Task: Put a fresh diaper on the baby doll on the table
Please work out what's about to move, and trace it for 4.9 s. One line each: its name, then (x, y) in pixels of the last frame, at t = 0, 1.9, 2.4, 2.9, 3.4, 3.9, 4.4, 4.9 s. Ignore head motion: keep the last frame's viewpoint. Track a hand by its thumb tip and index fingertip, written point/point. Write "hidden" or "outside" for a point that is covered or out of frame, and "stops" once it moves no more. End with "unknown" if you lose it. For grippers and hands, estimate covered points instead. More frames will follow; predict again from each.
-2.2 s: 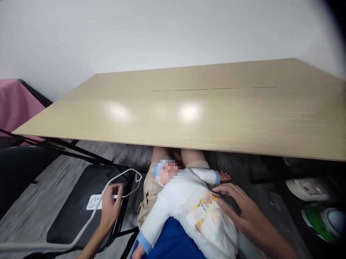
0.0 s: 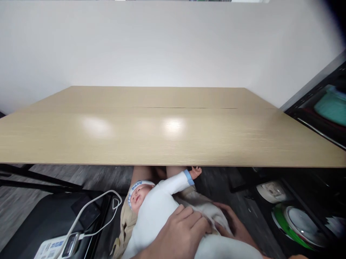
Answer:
baby doll in white outfit: (165, 219) (158, 224) (160, 226) (160, 227) (160, 231) (161, 251) (185, 250) (184, 180)
white disposable diaper: (215, 219) (186, 193) (181, 186) (175, 178) stops
left hand: (211, 245)/(204, 235) (216, 254)/(201, 248) (217, 253)/(202, 250) (217, 256)/(204, 254) outside outside (140, 224)/(127, 192) (154, 163)/(153, 142)
right hand: (212, 219)/(212, 204) (196, 162)/(194, 160) unknown

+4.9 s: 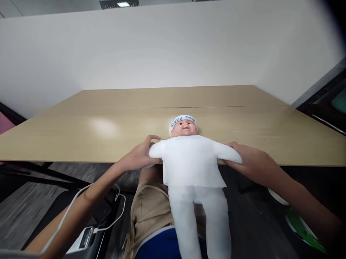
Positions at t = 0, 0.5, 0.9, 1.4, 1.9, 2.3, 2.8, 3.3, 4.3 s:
baby doll in white outfit: (192, 176) (183, 147) (179, 120) (176, 106) (176, 104) stops
white disposable diaper: (183, 175) (183, 175) (183, 175) (183, 175) (183, 175) (183, 175) (189, 195) (188, 191) (188, 191)
left hand: (163, 160)/(161, 140) (154, 135)/(150, 132) (158, 115)/(151, 112) (154, 104)/(150, 100) (151, 107)/(148, 100) (151, 109)/(150, 102) unknown
right hand: (222, 156)/(226, 155) (208, 136)/(215, 137) (199, 115)/(203, 113) (196, 103)/(199, 104) (198, 107)/(203, 102) (198, 108)/(202, 101) (214, 205)/(210, 215) (185, 222)/(183, 236) (181, 217)/(180, 231)

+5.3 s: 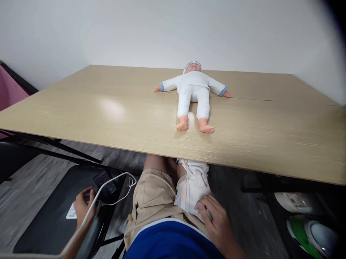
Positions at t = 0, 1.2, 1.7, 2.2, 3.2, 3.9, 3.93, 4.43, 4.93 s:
white disposable diaper: (193, 187) (197, 191) (210, 220) (222, 209) (199, 199) (189, 162) (190, 162) (185, 156) (188, 158)
right hand: (201, 203)/(199, 211) (200, 183)/(199, 183) (218, 211)/(213, 204) unknown

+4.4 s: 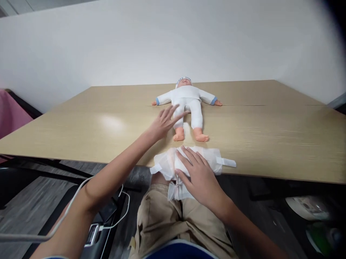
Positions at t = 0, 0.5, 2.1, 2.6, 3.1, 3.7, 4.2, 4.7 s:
baby doll in white outfit: (187, 99) (185, 99) (186, 81) (183, 83) (184, 91) (182, 96) (183, 105) (183, 105)
white disposable diaper: (185, 167) (188, 171) hidden (183, 121) (184, 117) (184, 117) (183, 117) (185, 100)
left hand: (165, 128)/(185, 115) (180, 132)/(198, 129) (193, 81)/(194, 74) (193, 85)/(195, 78) (181, 112)/(186, 102) (162, 127)/(175, 121) (175, 130)/(175, 121) (177, 89)/(174, 96)

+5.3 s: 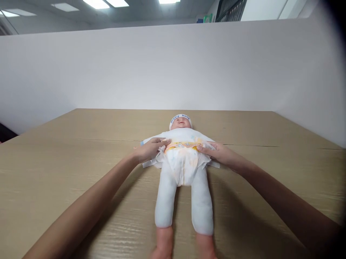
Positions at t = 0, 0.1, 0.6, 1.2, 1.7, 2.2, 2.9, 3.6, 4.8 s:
white disposable diaper: (183, 162) (183, 161) (185, 165) (184, 167) (185, 169) (181, 168) (183, 170) (183, 166) (185, 166)
left hand: (172, 140)/(169, 148) (171, 137)/(168, 143) (205, 153)/(198, 146) (201, 159)/(196, 145) (195, 154)/(193, 136) (156, 161)/(150, 161) (171, 139)/(169, 152) (173, 168)/(172, 169) (181, 183)/(174, 179)
right hand: (197, 147)/(197, 151) (201, 149)/(201, 153) (211, 161)/(218, 164) (192, 143)/(200, 151) (198, 168)/(192, 148) (171, 150)/(175, 151) (168, 150)/(178, 154) (182, 180)/(185, 182) (189, 192)/(191, 183)

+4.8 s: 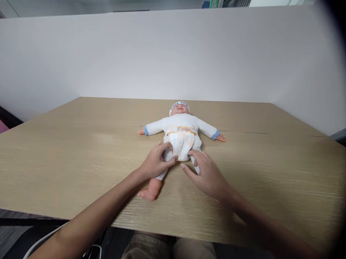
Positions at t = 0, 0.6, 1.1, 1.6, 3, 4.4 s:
baby doll in white outfit: (181, 131) (181, 131) (181, 131) (181, 131) (181, 131) outside
white disposable diaper: (181, 144) (181, 146) (181, 145) (181, 146) (182, 146) outside
left hand: (177, 157)/(172, 154) (177, 155)/(172, 150) (174, 148)/(173, 150) (174, 147)/(175, 151) (171, 148)/(169, 150) outside
right hand: (184, 164)/(186, 158) (190, 158)/(190, 157) (191, 156)/(192, 153) (190, 153)/(192, 155) (192, 152)/(196, 156) outside

